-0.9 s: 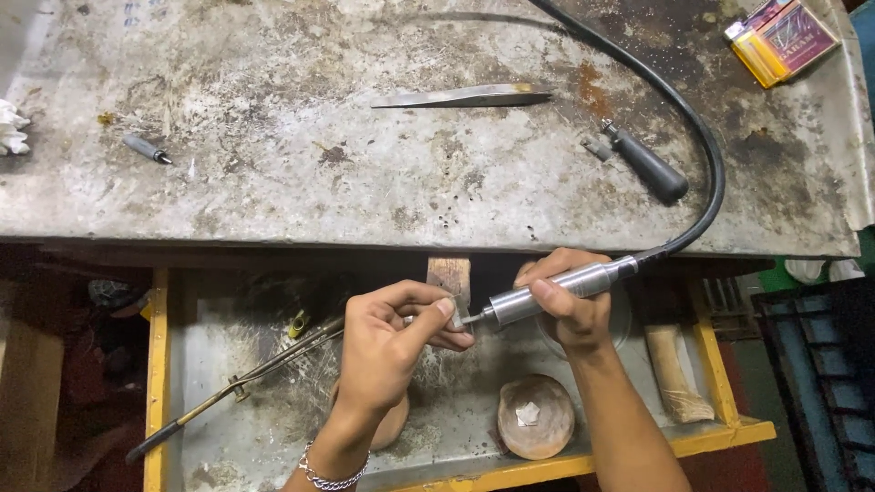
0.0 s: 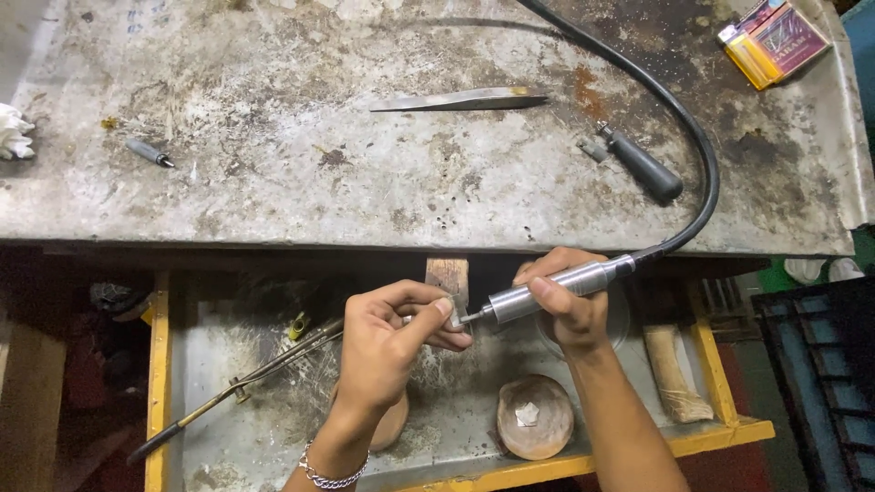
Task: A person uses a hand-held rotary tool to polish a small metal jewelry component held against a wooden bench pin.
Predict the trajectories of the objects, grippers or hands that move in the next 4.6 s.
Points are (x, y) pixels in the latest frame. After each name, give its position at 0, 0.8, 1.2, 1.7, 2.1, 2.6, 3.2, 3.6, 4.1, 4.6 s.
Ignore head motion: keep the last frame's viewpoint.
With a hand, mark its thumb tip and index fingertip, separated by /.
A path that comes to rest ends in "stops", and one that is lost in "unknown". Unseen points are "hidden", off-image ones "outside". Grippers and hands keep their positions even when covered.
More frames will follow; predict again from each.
silver rotary tool handpiece with black cable: (559, 288) (557, 288) (555, 285) (554, 282) (559, 280) (562, 288) (545, 301) (541, 298) (527, 299) (564, 281)
small square metal jewelry piece: (451, 316) (451, 313) (451, 314) (456, 313) (457, 318) (450, 311) (475, 315) (477, 324) (469, 323) (461, 310)
left hand: (451, 303)/(457, 308) (450, 302)/(456, 307) (451, 302)/(454, 307) (451, 304)/(454, 308) (451, 307)/(454, 311) (446, 307)/(451, 301) (483, 326)/(484, 319) (460, 323)/(468, 315) (467, 327)/(471, 323) (457, 307)/(460, 311)
right hand: (532, 285)/(521, 286) (531, 288)/(521, 289) (532, 283)/(516, 277) (535, 276)/(518, 271) (536, 271)/(523, 266) (543, 306)/(542, 280) (492, 318)/(514, 295) (491, 322)/(504, 292) (480, 322)/(489, 292) (551, 278)/(533, 267)

